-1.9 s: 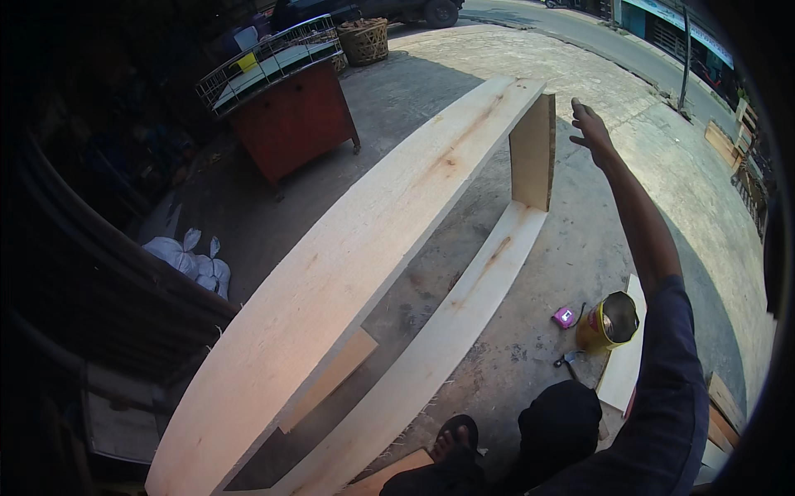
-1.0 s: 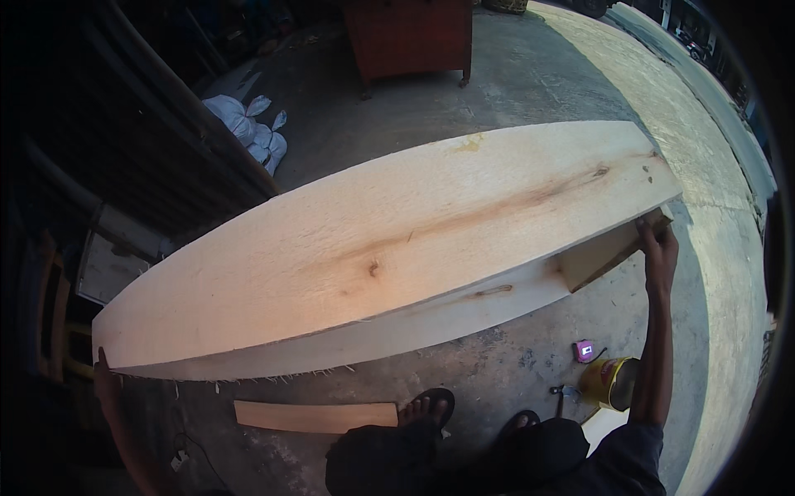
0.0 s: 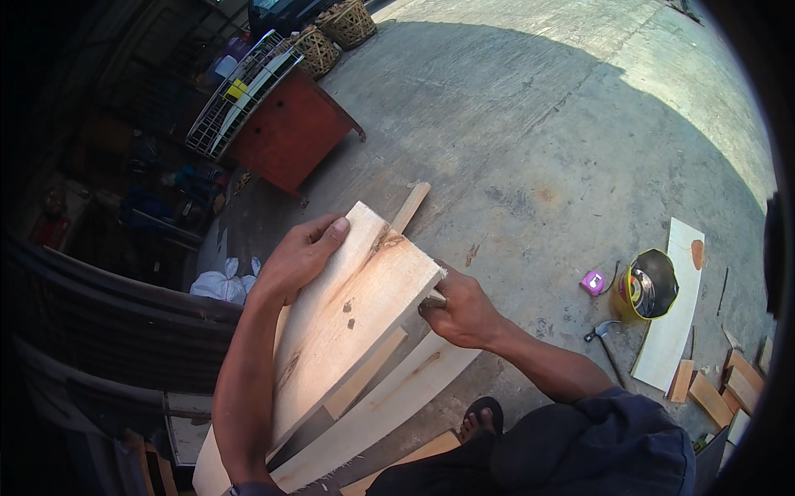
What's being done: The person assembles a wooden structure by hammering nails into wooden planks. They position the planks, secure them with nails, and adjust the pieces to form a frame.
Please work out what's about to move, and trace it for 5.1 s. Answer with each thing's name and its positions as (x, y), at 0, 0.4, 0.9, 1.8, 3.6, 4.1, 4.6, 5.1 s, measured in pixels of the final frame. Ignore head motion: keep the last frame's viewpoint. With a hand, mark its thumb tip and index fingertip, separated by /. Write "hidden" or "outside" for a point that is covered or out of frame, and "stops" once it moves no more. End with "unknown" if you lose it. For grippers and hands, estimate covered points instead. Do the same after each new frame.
long wooden plank frame: (333, 341) (324, 350) (316, 348) (319, 349) (346, 358) (330, 356) stops
claw hammer with wooden handle: (609, 352) (609, 352) (609, 352) (609, 352) (609, 352) (609, 352) (607, 348) (596, 311)
metal nail: hidden hidden hidden hidden hidden (350, 215) (330, 208) (348, 211)
left hand: (345, 221)/(346, 225) (332, 230)/(334, 230) (332, 238)/(338, 238) (332, 236)/(339, 234) (350, 232)/(353, 224) (366, 238)/(347, 191) (347, 219)/(341, 207) (365, 219)/(365, 213)
right hand: (424, 304)/(408, 267) (423, 303)/(406, 249) (428, 298)/(413, 244) (443, 313)/(451, 257) (649, 291)/(651, 289) (372, 204)/(366, 180) (569, 302)/(578, 283) (589, 328)/(595, 311)

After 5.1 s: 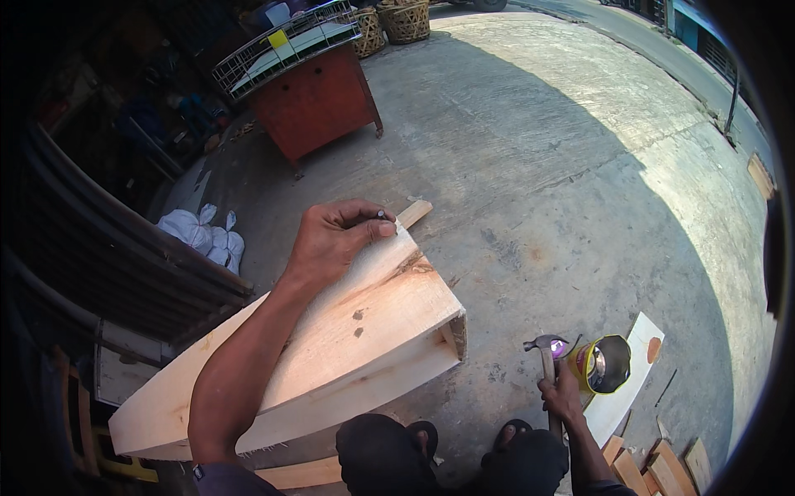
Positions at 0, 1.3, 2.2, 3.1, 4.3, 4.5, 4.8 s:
long wooden plank frame: (311, 353) (304, 356) (310, 347) (310, 343) (301, 413) (273, 349) (273, 349)
claw hammer with wooden handle: (549, 372) (494, 126) (419, 147) (432, 160) (507, 333) (507, 333) (501, 343)
metal nail: (381, 216) (394, 231) stops
metal nail: hidden hidden hidden hidden hidden (489, 228) (489, 263)
left hand: (390, 228)/(390, 221) (393, 219)/(393, 226) (359, 175)/(396, 220) (349, 169)/(399, 222) (404, 241)/(401, 242) (409, 234)/(411, 206) (452, 294)/(483, 249)
right hand: (541, 386)/(550, 372) (519, 228)/(507, 147) (511, 232)/(502, 140) (496, 225)/(486, 164) (517, 233)/(518, 230) (495, 248)/(492, 229) (475, 276)/(478, 208)

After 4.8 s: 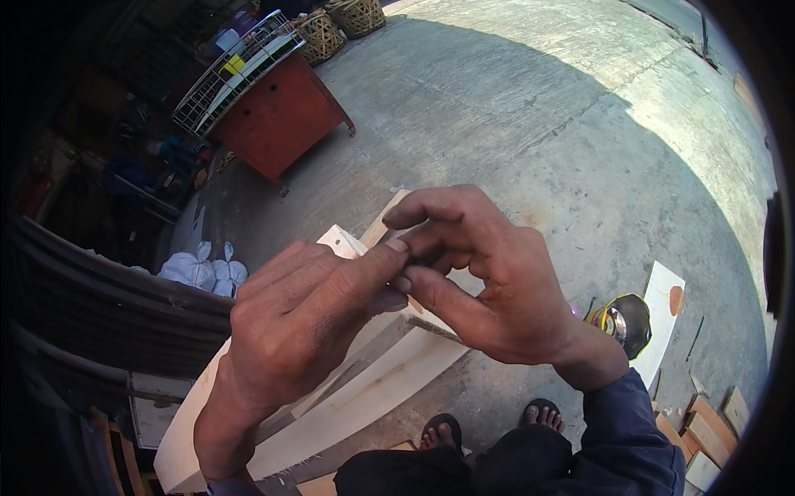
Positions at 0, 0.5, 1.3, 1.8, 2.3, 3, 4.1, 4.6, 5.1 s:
long wooden plank frame: (286, 403) (286, 403) (286, 403) (286, 403) (286, 403) (281, 385) (236, 403) stops
claw hammer with wooden handle: (506, 324) (509, 332) (519, 259) (418, 249) (499, 247) (483, 331) (383, 259) (430, 170) (616, 128)
metal nail: (401, 270) (325, 297) (340, 261) (349, 264) (356, 278) stops
left hand: (388, 304)/(400, 252) (332, 298)/(326, 291) (354, 258)/(344, 254) (367, 260)/(360, 256) (389, 289)/(339, 272) (402, 313)/(358, 300) (436, 306)/(398, 313) (434, 304)/(401, 312) (437, 300)/(406, 311)
right hand: (408, 280)/(391, 205) (522, 345)/(531, 323) (534, 325)/(540, 288) (522, 312)/(490, 235) (537, 320)/(537, 257) (509, 367)/(509, 338) (537, 297)/(487, 219) (595, 278)/(586, 150) (584, 288)/(572, 178)

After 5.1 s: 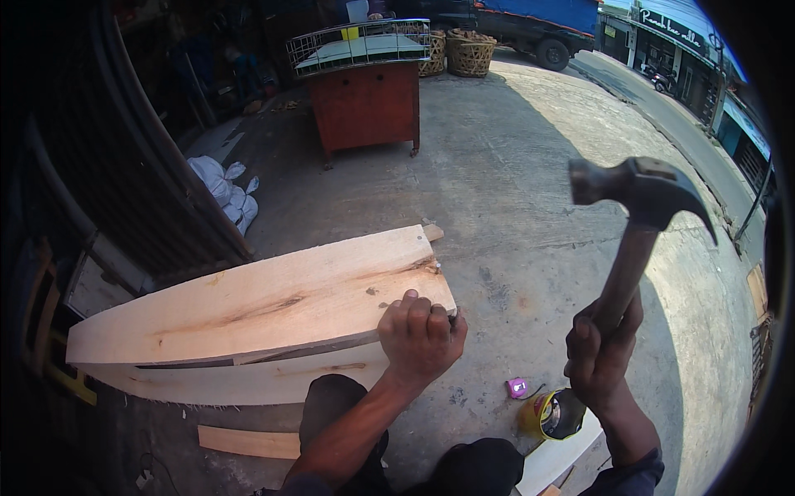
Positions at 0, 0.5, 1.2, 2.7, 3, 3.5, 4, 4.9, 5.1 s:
long wooden plank frame: (273, 319) (272, 316) (274, 317) (332, 287) (337, 280) (403, 309) (272, 317) stops
claw hammer with wooden handle: (634, 254) (519, 254) (570, 208) (466, 431) (466, 431) (466, 431) (461, 425) (453, 415) (453, 416)
left hand: (456, 317)/(440, 311) (458, 315)/(442, 310) (459, 317)/(442, 313) (455, 308)/(444, 298) (445, 315)/(442, 302) (441, 313)/(456, 287) (448, 325)/(446, 324) (396, 251)/(395, 242) (397, 251)/(395, 241)
right hand: (584, 327)/(600, 270) (567, 330)/(578, 273) (546, 310)/(558, 262) (530, 423)/(538, 418) (532, 419)/(539, 415) (553, 395)/(557, 396) (456, 374)/(447, 367) (446, 428)/(455, 420) (446, 428)/(455, 419)

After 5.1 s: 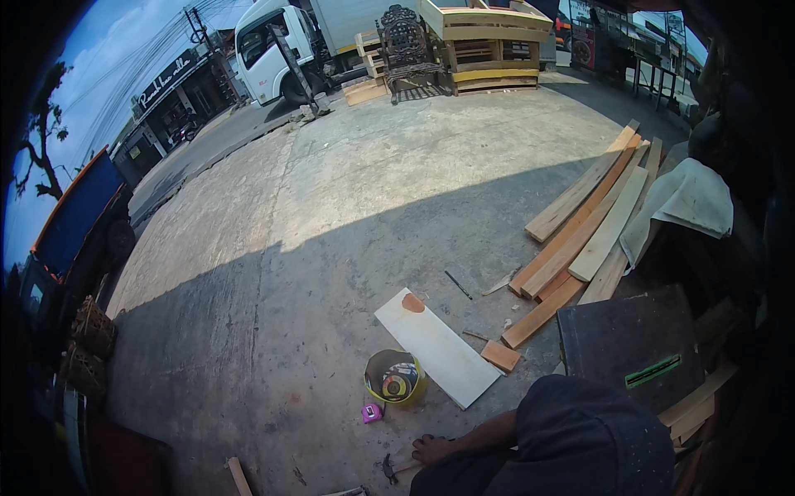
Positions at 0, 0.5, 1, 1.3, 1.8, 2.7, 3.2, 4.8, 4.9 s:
long wooden plank frame: (276, 492) (276, 492) (276, 492) (276, 492) (276, 492) outside hidden outside outside
claw hammer with wooden handle: (404, 467) (409, 464) (370, 455) (235, 478) outside (286, 469) (205, 479) outside outside
right hand: (426, 462)/(417, 454) (439, 462)/(427, 451) (400, 444)/(392, 429) (305, 457)/(273, 439) (257, 482)/(204, 475) (337, 471)/(326, 458) (277, 460)/(242, 445) (238, 464)/(190, 452) (230, 464)/(180, 449)

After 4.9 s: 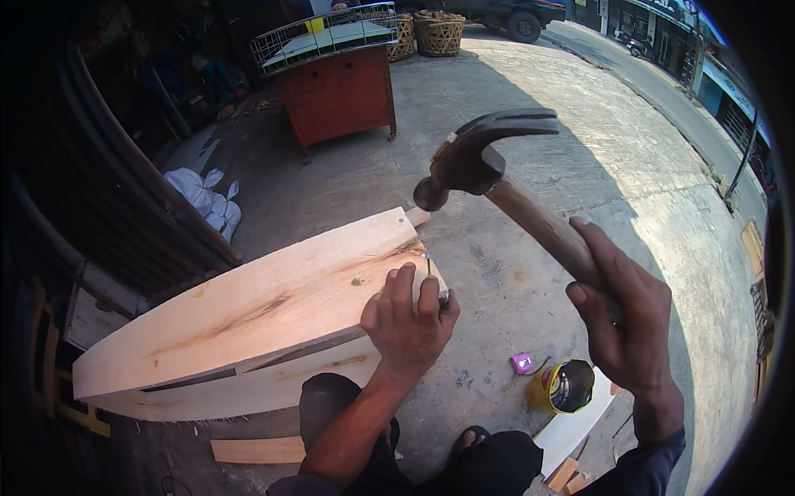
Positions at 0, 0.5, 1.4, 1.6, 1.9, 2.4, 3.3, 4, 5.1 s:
long wooden plank frame: (261, 316) (262, 310) (260, 316) (260, 317) (252, 318) (256, 317) (248, 319) (278, 324) (278, 324)
claw hammer with wooden handle: (528, 213) (685, 167) (600, 163) (493, 266) (509, 271) (509, 251) (484, 269) (487, 394) (491, 397)
short pale wooden plank: (271, 349) (271, 349) (271, 349) (271, 349) (271, 349) (271, 349) (271, 349) hidden (286, 413)
left hand: (446, 297)/(438, 282) (444, 293)/(430, 296) (447, 292)/(432, 294) (449, 294)/(433, 296) (449, 290)/(436, 292) (452, 289)/(436, 299) (449, 290)/(434, 300) (323, 332)/(320, 323) (346, 426)/(346, 416)
right hand: (572, 295)/(580, 225) (622, 256)/(637, 189) (591, 272)/(606, 200) (559, 314)/(552, 261) (557, 314)/(558, 254) (550, 310)/(548, 258) (529, 318)/(526, 269) (484, 414)/(493, 405) (487, 415)/(507, 405)

